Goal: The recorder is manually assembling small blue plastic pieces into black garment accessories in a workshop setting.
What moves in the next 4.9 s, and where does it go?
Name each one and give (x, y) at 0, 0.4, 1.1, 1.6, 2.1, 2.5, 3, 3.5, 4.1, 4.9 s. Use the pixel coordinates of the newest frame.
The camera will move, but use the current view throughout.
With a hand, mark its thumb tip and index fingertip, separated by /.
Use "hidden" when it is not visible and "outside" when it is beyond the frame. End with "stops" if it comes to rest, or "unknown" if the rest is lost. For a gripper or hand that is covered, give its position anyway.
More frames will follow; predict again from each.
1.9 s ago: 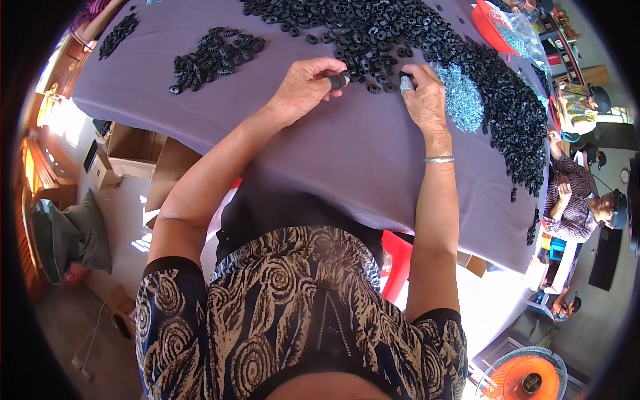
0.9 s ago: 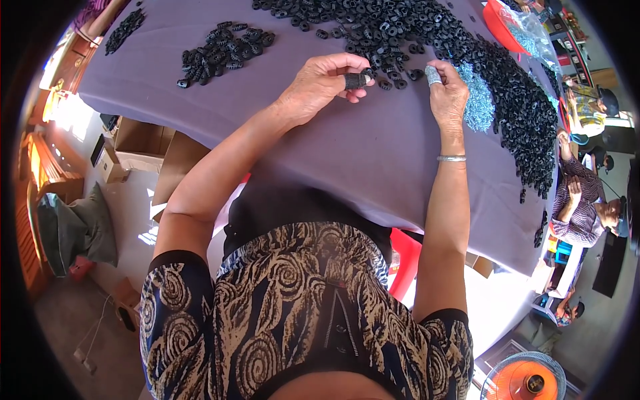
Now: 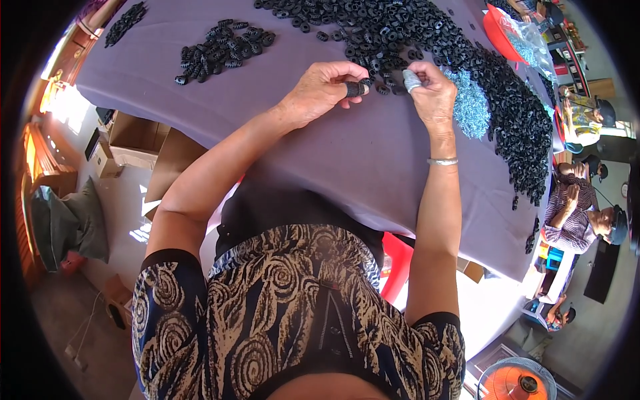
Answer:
black plastic oval piece: (408, 80) (389, 80) (375, 87) (370, 87) (366, 82) (374, 76) hidden hidden hidden hidden
left hand: (361, 88)/(368, 82) (355, 87)/(370, 76) (356, 91)/(373, 85) (364, 90)/(372, 84) (351, 89)/(367, 81) (363, 82)/(370, 76) (367, 86)/(374, 73) (367, 83)/(377, 74) (225, 22)/(230, 8) (353, 71)/(351, 87)
right hand: (406, 75)/(410, 73) (394, 75)/(393, 69) (380, 86)/(377, 80) (378, 84)/(375, 83) (374, 81)/(373, 76) (384, 76)/(375, 70) (388, 64)/(373, 96) (394, 68)/(379, 99) (410, 71)/(410, 77) (427, 86)/(419, 69)

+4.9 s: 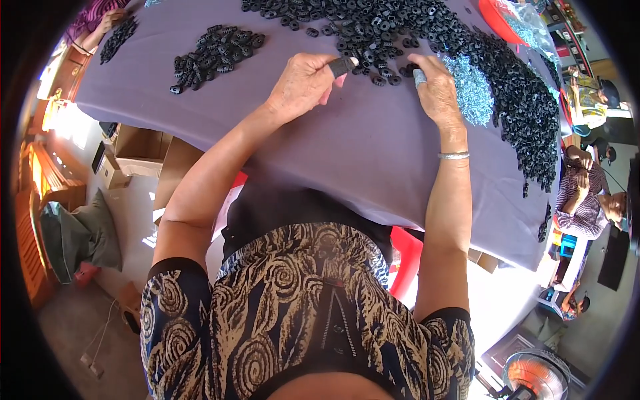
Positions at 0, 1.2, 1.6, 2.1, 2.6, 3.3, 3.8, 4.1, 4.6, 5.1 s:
black plastic oval piece: (411, 68) (363, 74) (352, 65) (350, 68) (353, 71) (361, 75) (351, 69) (345, 65) (347, 62) (351, 66)
left hand: (344, 65)/(345, 81) (344, 85)/(357, 62) (330, 73)/(350, 61) (345, 70)/(354, 60) (337, 79)/(357, 65) (352, 78)/(361, 71) (336, 78)/(354, 66) (333, 72)/(348, 59) (339, 66)/(348, 56) (346, 69)/(353, 62)
right hand: (425, 74)/(415, 57) (369, 77)/(362, 64) (360, 70)/(362, 61) (449, 75)/(449, 70) (435, 77)/(432, 71) (371, 67)/(365, 58) (365, 73)/(358, 59) (361, 73)/(356, 58) (408, 73)/(410, 63) (408, 56)/(403, 46)

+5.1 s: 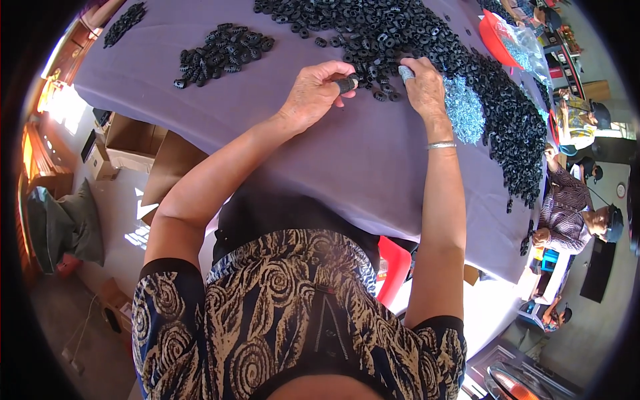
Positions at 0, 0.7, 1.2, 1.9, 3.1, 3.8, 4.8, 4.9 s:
black plastic oval piece: (354, 78) (362, 80) (364, 84) (364, 88) (367, 77) (358, 71) hidden hidden
black plastic oval piece: hidden (383, 73) (370, 83) (368, 87) hidden hidden hidden hidden
left hand: (351, 81)/(358, 74) (361, 84)/(365, 79) (358, 86)/(365, 81) (361, 90)/(367, 86) (350, 86)/(364, 72) (338, 78)/(356, 61) (333, 87)/(357, 74) (352, 93)/(363, 77)
right hand: (408, 73)/(405, 63) (391, 73)/(383, 65) (375, 83)/(371, 76) (374, 87)/(370, 82) (392, 61)/(371, 89) (380, 61)/(367, 89) (400, 79)/(400, 67) (393, 74)/(394, 62)

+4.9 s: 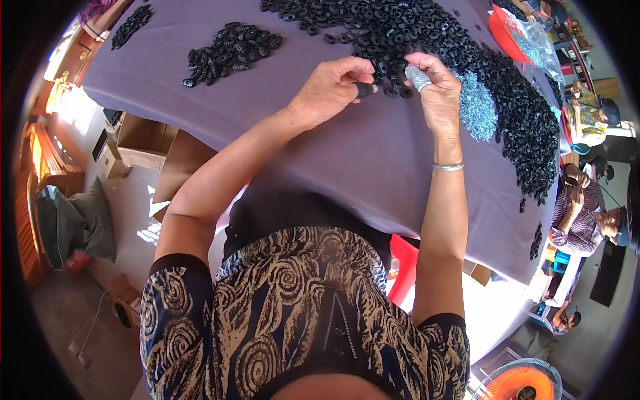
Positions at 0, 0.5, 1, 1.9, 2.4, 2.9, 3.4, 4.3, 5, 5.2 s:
black plastic oval piece: hidden (369, 68) (370, 69) (368, 69) (374, 74) (367, 76) (345, 53) (354, 62) (370, 77) (372, 80)
left hand: (363, 89)/(373, 73) (359, 78)/(372, 62) (363, 74)/(373, 65) (360, 76)/(371, 63) (366, 75)/(373, 68) (352, 84)/(370, 69) (331, 64)/(346, 47) (340, 69)/(354, 56) (354, 82)/(369, 70) (361, 85)/(373, 76)
right hand: (404, 70)/(405, 58) (378, 73)/(376, 62) (452, 94)/(450, 86) (404, 79)/(400, 70) (384, 70)/(382, 59) (381, 81)/(373, 66) (404, 81)/(409, 72) (384, 81)/(384, 74) (394, 79)/(392, 73) (394, 79)/(392, 70)

